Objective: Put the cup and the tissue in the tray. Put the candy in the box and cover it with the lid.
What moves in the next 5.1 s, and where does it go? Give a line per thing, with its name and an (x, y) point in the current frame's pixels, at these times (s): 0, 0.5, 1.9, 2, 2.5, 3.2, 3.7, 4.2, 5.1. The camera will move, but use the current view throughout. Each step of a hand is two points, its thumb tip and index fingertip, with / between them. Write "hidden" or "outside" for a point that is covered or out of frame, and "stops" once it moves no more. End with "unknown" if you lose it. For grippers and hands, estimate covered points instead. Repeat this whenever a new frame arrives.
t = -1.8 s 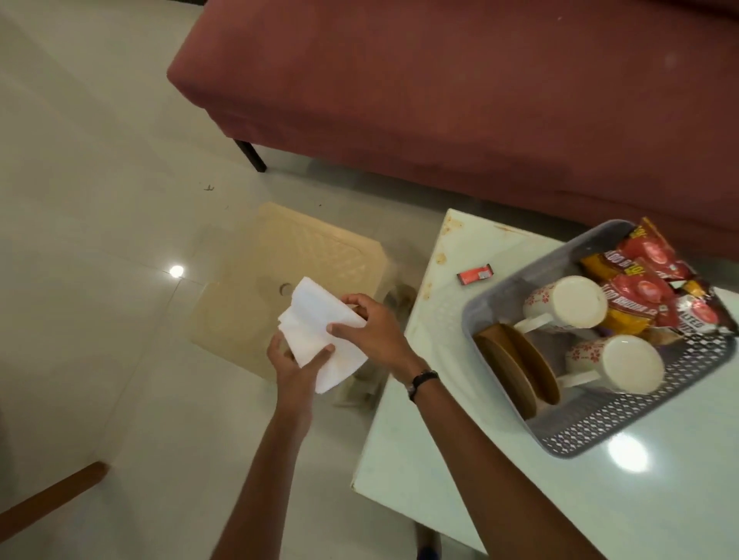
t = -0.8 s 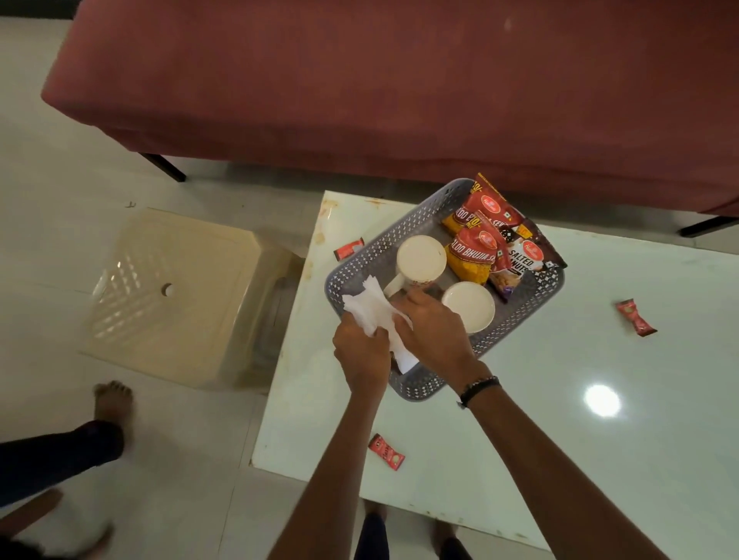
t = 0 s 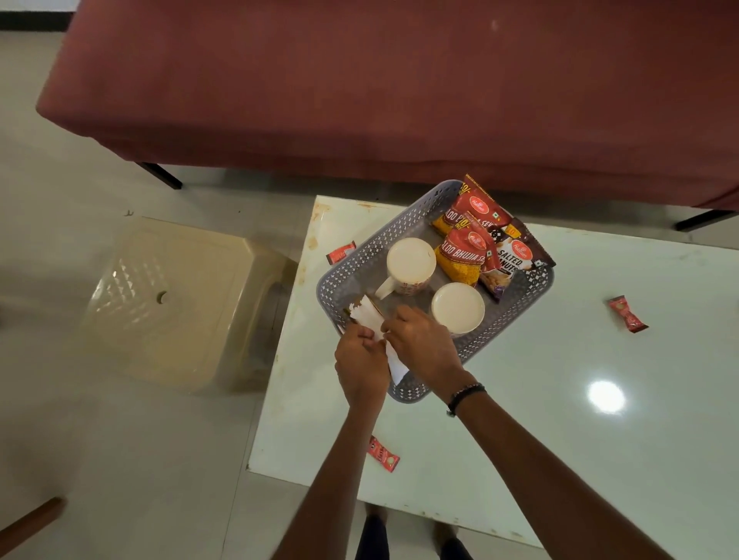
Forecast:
white tissues: (378, 331) (383, 339) (479, 392) (482, 402) (489, 405) (484, 377) (484, 373) (491, 369) (491, 369)
gray perforated tray: (435, 291) (432, 293) (578, 400) (580, 413) (578, 417) (570, 386) (570, 382) stops
left hand: (380, 335)/(374, 335) (351, 337)/(335, 337) (455, 375)/(454, 362) (460, 387)/(459, 372) (468, 391)/(466, 376) (465, 360)/(453, 345) (467, 355)/(454, 338) (633, 360)/(631, 331) outside
right hand: (391, 346)/(388, 338) (520, 211)/(513, 216) (738, 414)/(720, 393) (733, 431)/(718, 410) (725, 439)/(711, 420) (714, 405)/(703, 390) (714, 402)/(701, 387) outside outside

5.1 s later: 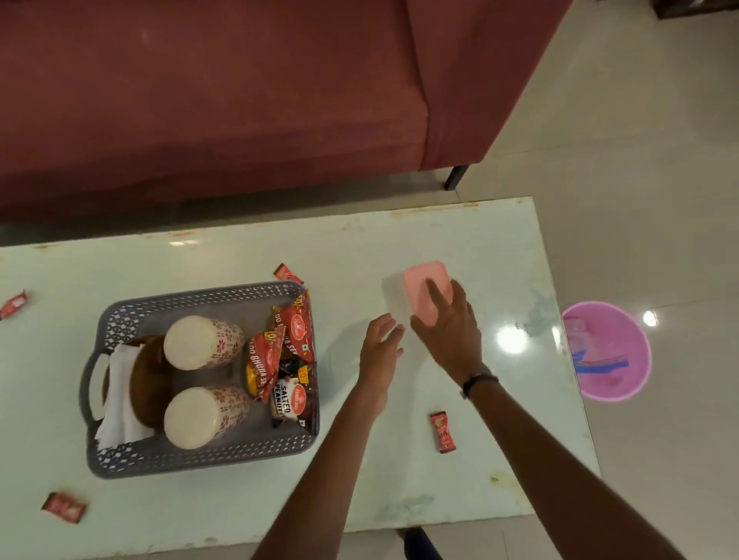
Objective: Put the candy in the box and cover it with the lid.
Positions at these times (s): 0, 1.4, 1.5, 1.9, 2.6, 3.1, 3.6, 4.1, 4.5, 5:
pink lid: (428, 291) (478, 311) (474, 311) (462, 321) stops
clear plastic box: (410, 299) (394, 331) stops
red wrapped candy: (65, 506) (65, 506) (65, 506) (65, 506) (65, 506) (65, 506) (65, 506) (65, 506) (48, 487) (27, 464)
red wrapped candy: (288, 274) (288, 274) (288, 274) (288, 274) (288, 274) (295, 277) (398, 325) (400, 332) stops
red wrapped candy: (442, 432) (442, 432) (442, 432) (442, 432) (396, 339) (393, 334) (404, 347) stops
left hand: (402, 326)/(395, 314) (391, 341)/(386, 333) (392, 344)/(391, 339) (388, 347)/(375, 341) (347, 324)/(352, 311) (294, 278)/(291, 265) (402, 326)/(397, 326) (242, 358)/(250, 351) (55, 502)/(39, 500) (27, 459)/(19, 464)
right hand: (414, 316)/(432, 279) (484, 329)/(479, 317) (479, 330)/(474, 322) (460, 382)/(470, 388) (396, 340)/(406, 331) (394, 339)/(391, 333) (411, 333)/(408, 321) (295, 352)/(289, 342) (52, 449)/(42, 447) (14, 427)/(7, 426)

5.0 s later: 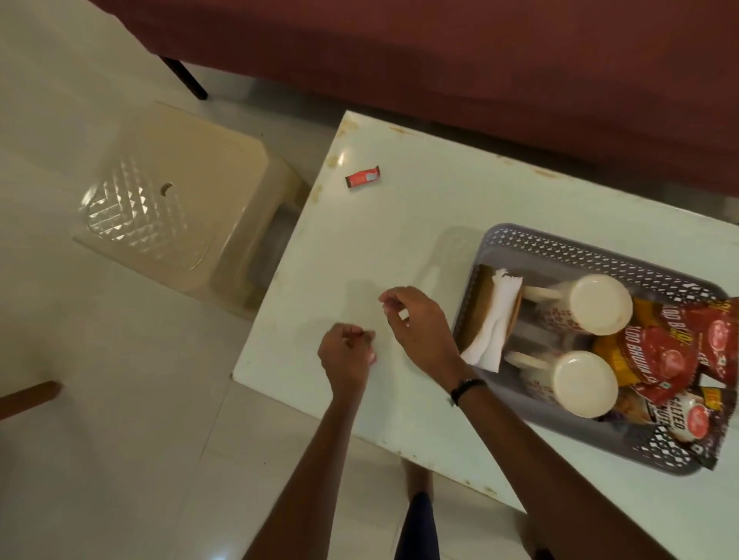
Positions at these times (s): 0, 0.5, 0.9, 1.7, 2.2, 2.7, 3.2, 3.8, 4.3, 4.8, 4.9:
pink lid: outside outside outside outside outside outside outside outside (732, 392) stops
red wrapped candy: (363, 177) (358, 179) (368, 271) (589, 356) outside outside outside hidden hidden hidden hidden
red wrapped candy: (360, 337) (353, 292) (354, 293) (569, 373) outside outside outside hidden hidden hidden hidden
left hand: (371, 335)/(364, 336) (359, 276)/(351, 274) (361, 277)/(352, 274) (589, 345)/(577, 337) outside outside outside outside outside outside outside
right hand: (392, 304)/(381, 300) (374, 206)/(357, 170) (391, 284)/(375, 280) (607, 371)/(604, 344) outside outside outside outside outside outside outside

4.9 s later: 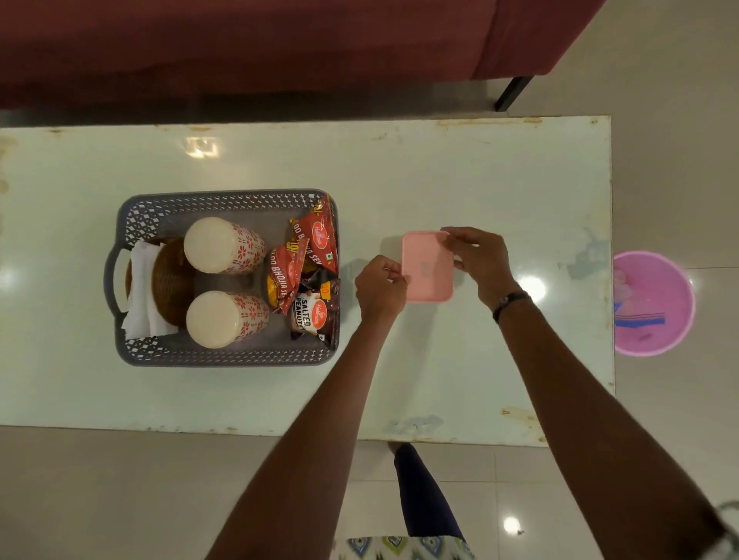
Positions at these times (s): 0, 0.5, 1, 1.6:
pink lid: (427, 266) (426, 265) (404, 276) (367, 275)
clear plastic box: (423, 270) (423, 270) (399, 279) (366, 279)
left hand: (405, 280)/(400, 273) (412, 248)/(401, 244) (407, 304)/(399, 266) (402, 348)/(379, 303)
right hand: (441, 238)/(443, 231) (438, 236)/(442, 232) (418, 285)/(425, 271) (388, 286)/(391, 265)

